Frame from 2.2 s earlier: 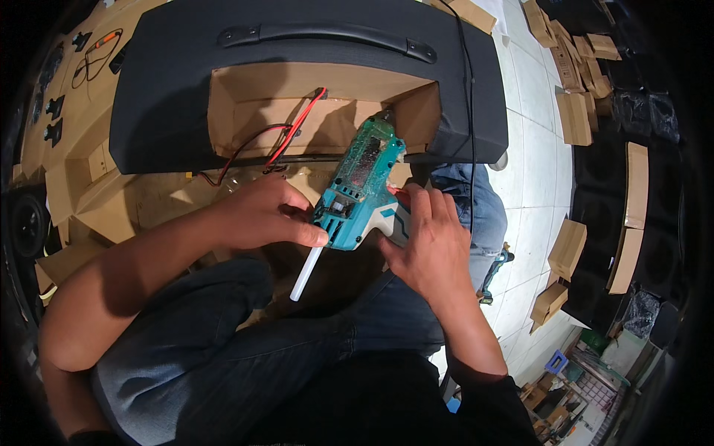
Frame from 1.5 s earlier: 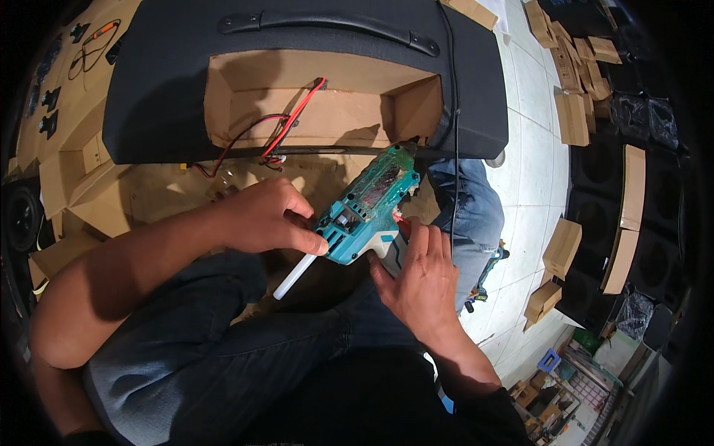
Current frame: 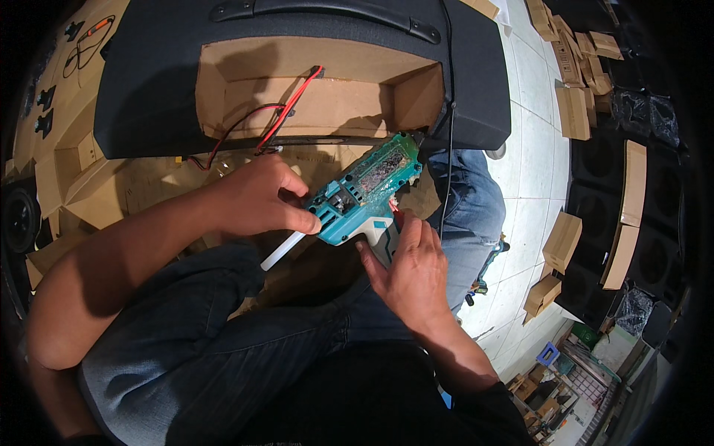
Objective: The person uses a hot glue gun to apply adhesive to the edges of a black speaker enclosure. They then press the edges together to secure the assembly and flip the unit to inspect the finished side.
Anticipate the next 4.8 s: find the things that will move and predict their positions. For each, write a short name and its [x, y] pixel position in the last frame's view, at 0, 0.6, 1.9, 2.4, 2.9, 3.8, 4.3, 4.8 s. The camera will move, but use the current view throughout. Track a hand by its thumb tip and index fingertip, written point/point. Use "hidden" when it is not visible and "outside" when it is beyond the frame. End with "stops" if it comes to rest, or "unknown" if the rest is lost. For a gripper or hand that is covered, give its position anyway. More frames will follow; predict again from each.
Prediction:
teal hot glue gun: [368, 194] [367, 197] [290, 157] [267, 152] [259, 143] [270, 150] [269, 136] [267, 132]
black speaker enclosure with handle: [309, 62] [309, 62] [323, 46] [322, 53] [323, 54] [317, 53] [319, 42] [305, 49]
left hand: [311, 228]/[291, 220] [313, 232]/[292, 225] [147, 37]/[136, 32] [150, 49]/[143, 35] [151, 48]/[143, 33] [160, 44]/[151, 28] [168, 40]/[155, 24] [164, 40]/[153, 26]
right hand: [367, 244]/[404, 211] [370, 248]/[404, 209] [356, 136]/[346, 97] [306, 126]/[308, 112] [292, 116]/[295, 105] [255, 113]/[258, 87] [265, 92]/[257, 69] [289, 59]/[290, 31]

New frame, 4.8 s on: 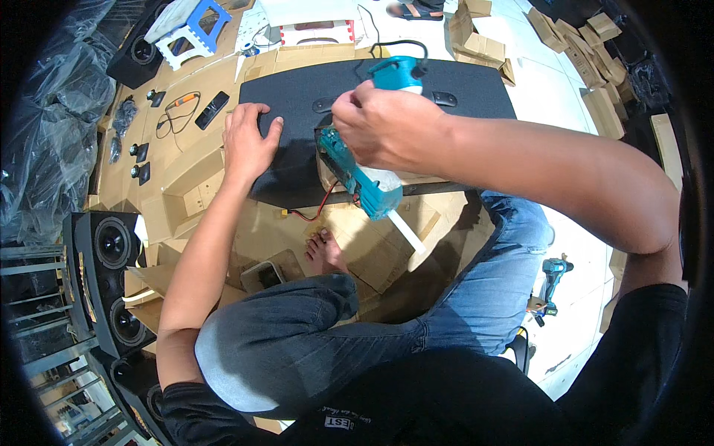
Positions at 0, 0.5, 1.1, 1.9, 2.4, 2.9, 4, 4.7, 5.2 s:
teal hot glue gun: [366, 178] [392, 212] [425, 265] [397, 260] [417, 210] hidden [378, 193] stops
black speaker enclosure with handle: [374, 125] [380, 129] [397, 121] [393, 125] [369, 122] [349, 120] [386, 138] stops
red and black wire bundle with white connectors: [396, 140] [396, 140] [389, 154] [355, 133] [326, 134] [301, 136] [344, 134] stops
left hand: [277, 121]/[265, 110] [273, 122]/[263, 110] [357, 177]/[350, 167] [287, 126]/[293, 123] unknown
right hand: [372, 137]/[369, 120] [407, 178]/[407, 162] [427, 240]/[417, 220] [407, 239]/[405, 225] [375, 235]/[376, 220] [363, 250]/[355, 235] [388, 227]/[377, 212] [383, 229]/[372, 222] [385, 236]/[370, 219]

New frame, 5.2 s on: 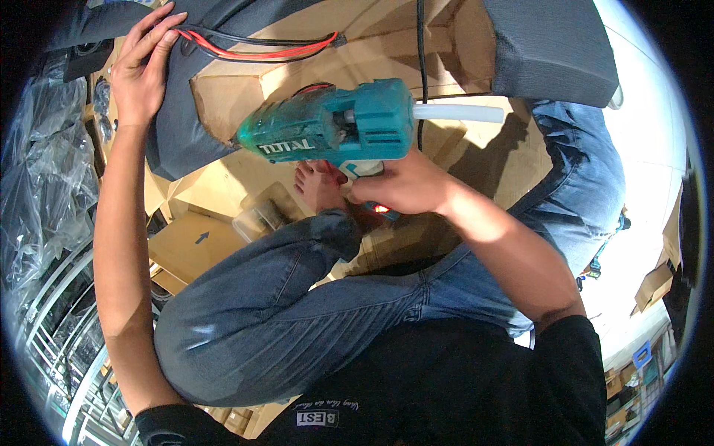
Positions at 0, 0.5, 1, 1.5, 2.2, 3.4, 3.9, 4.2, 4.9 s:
teal hot glue gun: [338, 126] [348, 110] [344, 103] [345, 114] [340, 114] [330, 103] [324, 95] [322, 90] [311, 85]
red and black wire bundle with white connectors: [257, 51] [266, 46] [264, 46] [265, 46] [265, 45] [266, 44] [266, 43] [267, 42] [267, 33]
left hand: [169, 32]/[178, 13] [173, 27]/[179, 13] [173, 30]/[181, 8] [174, 30]/[179, 8] [174, 30]/[176, 16] [175, 30]/[176, 15] [175, 31]/[177, 16] [175, 29]/[176, 16] [180, 13]/[176, 4]
right hand: [354, 194]/[331, 167] [363, 182]/[342, 150] [348, 180]/[325, 143] [341, 188]/[329, 164] [349, 190]/[336, 177] [328, 181]/[318, 156] [319, 175]/[314, 160] [311, 169]/[308, 159] [285, 160]/[284, 147]

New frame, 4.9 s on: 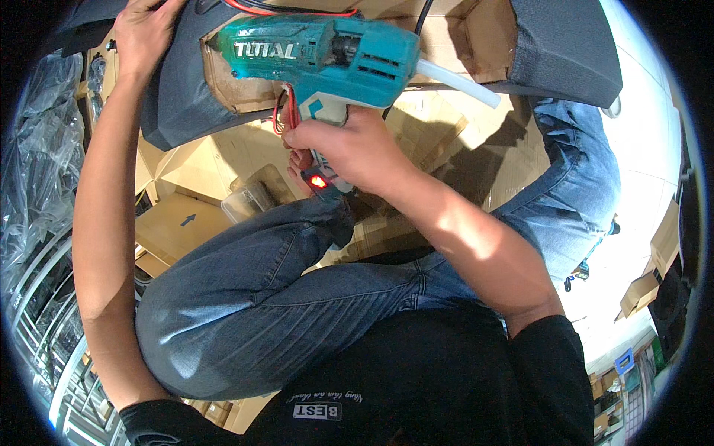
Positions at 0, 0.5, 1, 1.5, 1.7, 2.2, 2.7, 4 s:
teal hot glue gun: [324, 61] [315, 79] [314, 79] [318, 86] [332, 97] [342, 96] [342, 109] [343, 108]
black speaker enclosure with handle: [377, 9] [379, 12] [377, 12] [377, 15] [379, 17] [400, 8] [398, 10] [374, 22]
red and black wire bundle with white connectors: [279, 10] [286, 13] [285, 12] [286, 12] [282, 13] [261, 22] [255, 29] [263, 22]
right hand: [290, 135]/[289, 123] [287, 136]/[287, 117] [287, 139]/[283, 117] [296, 147]/[297, 128] [310, 163]/[305, 145] [317, 178]/[303, 152] [334, 188]/[320, 160] [331, 181]/[314, 158]

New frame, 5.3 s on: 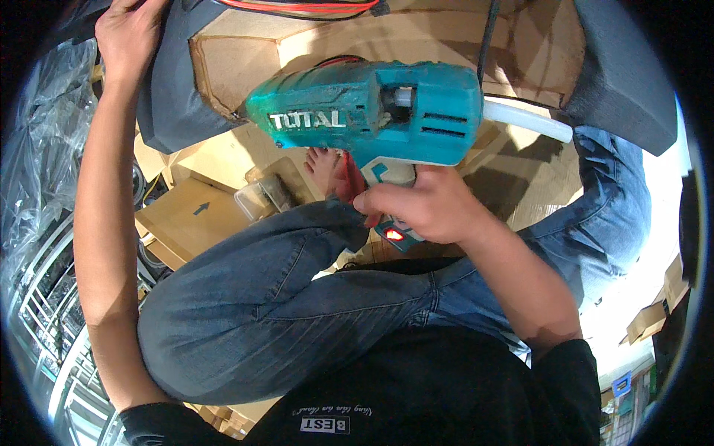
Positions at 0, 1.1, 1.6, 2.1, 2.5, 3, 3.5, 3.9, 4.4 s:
teal hot glue gun: [374, 114] [380, 108] [410, 108] [418, 150] [528, 120] [563, 106] [477, 133] [387, 122] [399, 116]
black speaker enclosure with handle: [390, 17] [382, 17] outside outside outside outside outside outside outside
red and black wire bundle with white connectors: [290, 9] [328, 12] [295, 13] [260, 20] [216, 22] stops
red and black wire pair with yellow connector: [337, 59] [337, 59] [337, 59] [337, 59] [337, 59] [326, 113] [228, 57] [290, 19] [300, 25]
left hand: outside outside outside [165, 42]/outside [149, 130]/[133, 118] [324, 102]/[307, 74] [166, 73]/[156, 79] outside outside
right hand: [361, 206]/[347, 173] [370, 193]/[358, 160] [401, 207]/[375, 169] [419, 253]/[391, 216] [499, 254]/[452, 179] [530, 257]/[478, 160] [460, 250]/[418, 180] [386, 214]/[366, 186] [390, 205]/[362, 169]

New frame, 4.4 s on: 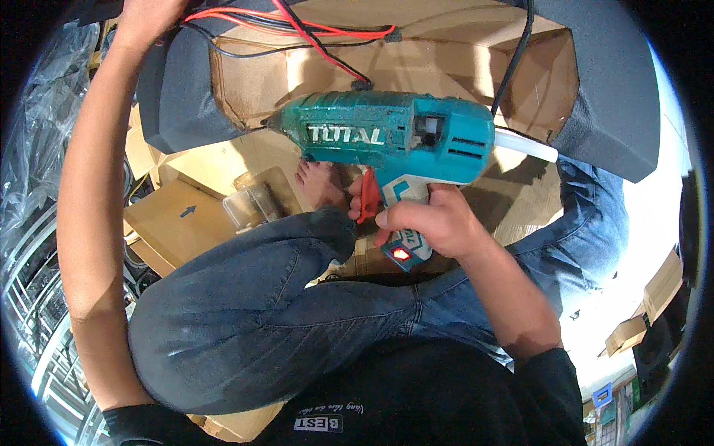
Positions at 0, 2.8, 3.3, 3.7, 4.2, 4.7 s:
teal hot glue gun: [396, 138] [384, 122] stops
black speaker enclosure with handle: [396, 22] hidden hidden hidden [392, 52] [255, 82]
right hand: [384, 222]/[358, 186] [380, 191]/[373, 185] [377, 195]/[371, 180] [377, 186]/[368, 166] [378, 183]/[369, 160] [381, 183]/[372, 169]

